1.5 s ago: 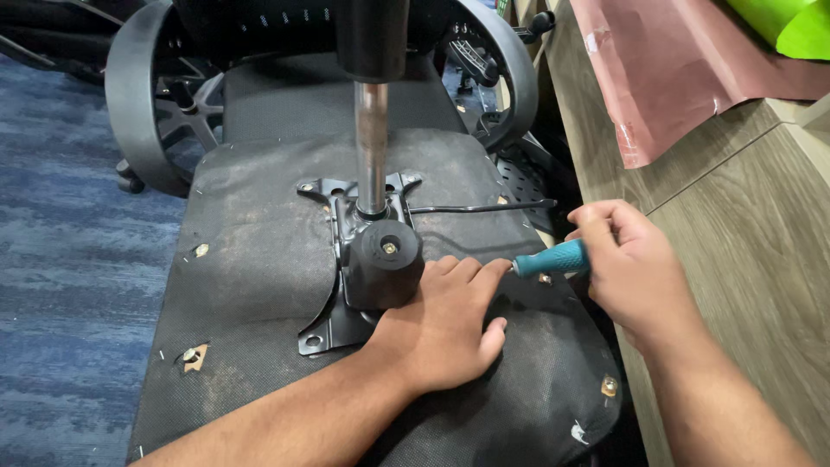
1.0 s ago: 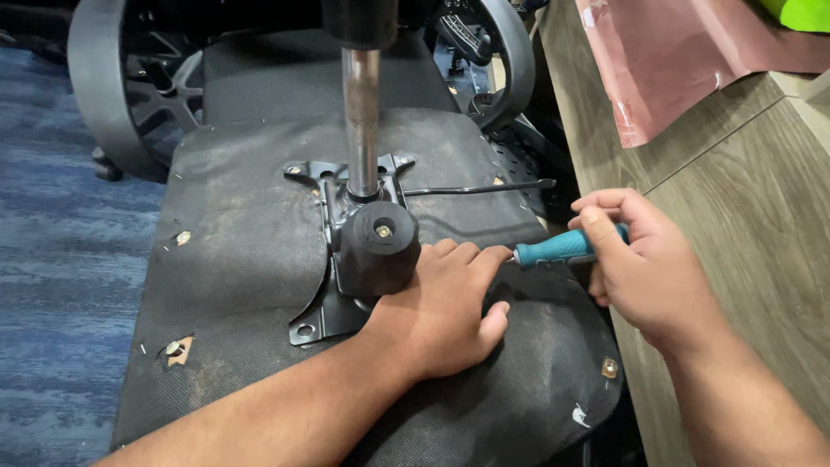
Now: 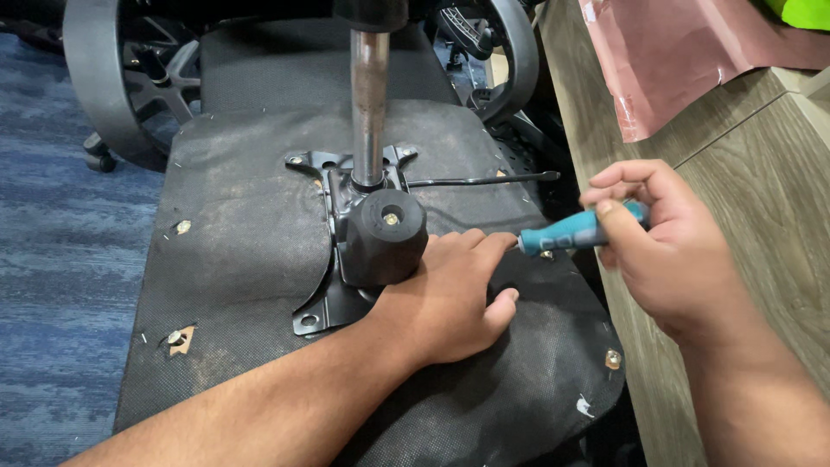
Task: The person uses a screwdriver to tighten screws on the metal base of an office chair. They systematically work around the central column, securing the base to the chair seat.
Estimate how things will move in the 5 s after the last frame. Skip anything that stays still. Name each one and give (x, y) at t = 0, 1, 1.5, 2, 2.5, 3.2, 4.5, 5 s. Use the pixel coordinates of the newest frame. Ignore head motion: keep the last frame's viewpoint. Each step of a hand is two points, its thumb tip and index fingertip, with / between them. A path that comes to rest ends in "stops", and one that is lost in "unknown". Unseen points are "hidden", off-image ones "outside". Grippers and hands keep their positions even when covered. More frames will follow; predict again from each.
right hand: (599, 201)/(592, 182) (623, 222)/(611, 195) (611, 198)/(592, 200) (599, 219)/(583, 193) (601, 220)/(583, 204) (588, 239)/(587, 190) (589, 216)/(585, 195) (618, 230)/(610, 194)

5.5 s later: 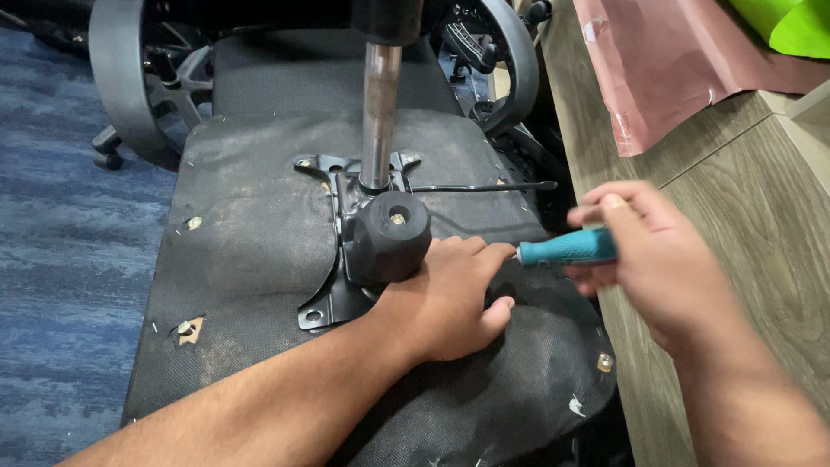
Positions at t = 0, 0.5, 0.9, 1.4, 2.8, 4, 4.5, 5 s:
teal-handled screwdriver: (541, 252) (542, 251) (540, 248) (534, 225) (202, 208) (211, 210) (225, 200) (217, 207)
left hand: (508, 306)/(507, 249) (512, 306)/(510, 247) (513, 303)/(513, 244) (525, 267)/(520, 203) (229, 212)/(69, 126) (158, 118)/(143, 149) (179, 114)/(169, 126) (166, 122)/(151, 152)
right hand: (608, 205)/(585, 205) (590, 231)/(573, 225) (599, 221)/(590, 197) (586, 219)/(622, 158) (432, 291)/(427, 258) (416, 248)/(415, 210) (413, 246)/(415, 213) (413, 246)/(416, 218)

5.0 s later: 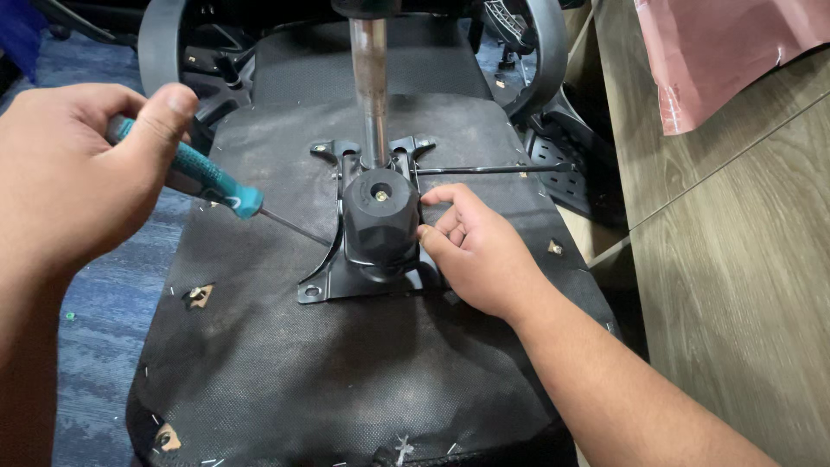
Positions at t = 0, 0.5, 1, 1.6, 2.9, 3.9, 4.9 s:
left hand: (175, 109)/(167, 139) (174, 118)/(177, 143) (168, 122)/(174, 131) (138, 127)/(159, 109) (168, 135)/(162, 117) (195, 152)/(197, 135) (189, 135)/(184, 122)

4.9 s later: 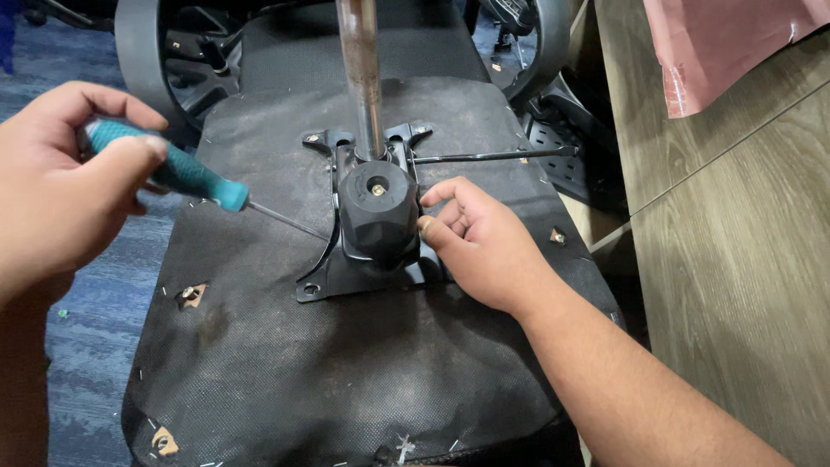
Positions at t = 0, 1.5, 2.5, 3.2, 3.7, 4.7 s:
left hand: (159, 134)/(154, 120) (136, 135)/(152, 122) (166, 129)/(157, 135) (150, 124)/(154, 149) (148, 118)/(153, 146) (143, 111)/(145, 121)

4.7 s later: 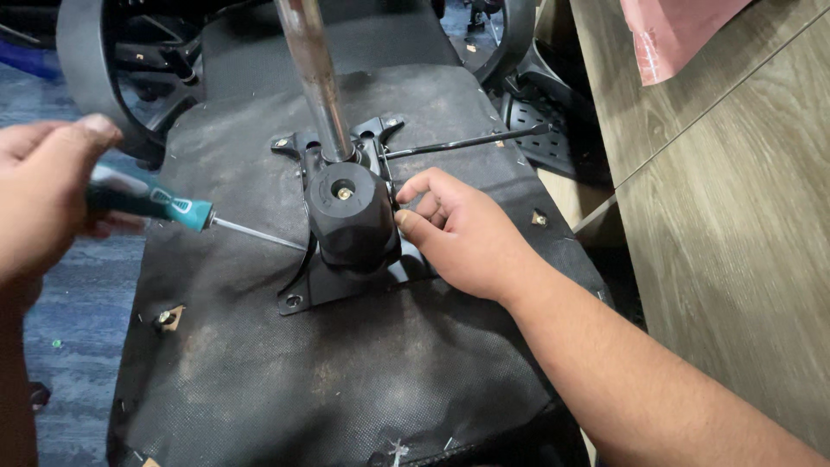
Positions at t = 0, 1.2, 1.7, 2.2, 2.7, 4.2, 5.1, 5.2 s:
left hand: (99, 133)/(105, 142) (111, 132)/(118, 115) (102, 132)/(107, 118) (92, 145)/(108, 132) (71, 153)/(108, 141) (110, 158)/(106, 151) (89, 148)/(104, 145) (91, 132)/(123, 158)

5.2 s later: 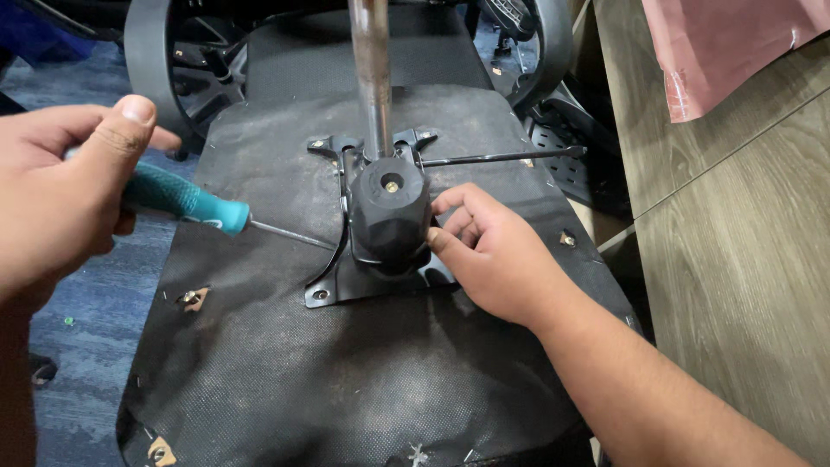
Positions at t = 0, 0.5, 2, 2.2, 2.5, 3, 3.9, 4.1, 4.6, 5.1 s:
teal-handled screwdriver: (214, 210) (227, 211) (539, 185) (503, 196) (545, 143) (537, 132) (534, 174) stops
left hand: (143, 115)/(166, 144) (147, 145)/(163, 156) (419, 278)/(367, 184) (412, 286)/(390, 187) (419, 268)/(396, 185) (421, 256)/(393, 189) (428, 264)/(395, 194) (431, 263)/(391, 177) (519, 333)/(568, 253) (535, 280)/(529, 170)
right hand: (429, 239)/(433, 217) (436, 239)/(441, 215) (488, 229)/(502, 234) (465, 241)/(477, 246) (515, 188)/(558, 162) (565, 143)/(586, 114) (587, 113)/(584, 125) (576, 111)/(575, 126) (587, 119)/(608, 89) (579, 119)/(607, 98)

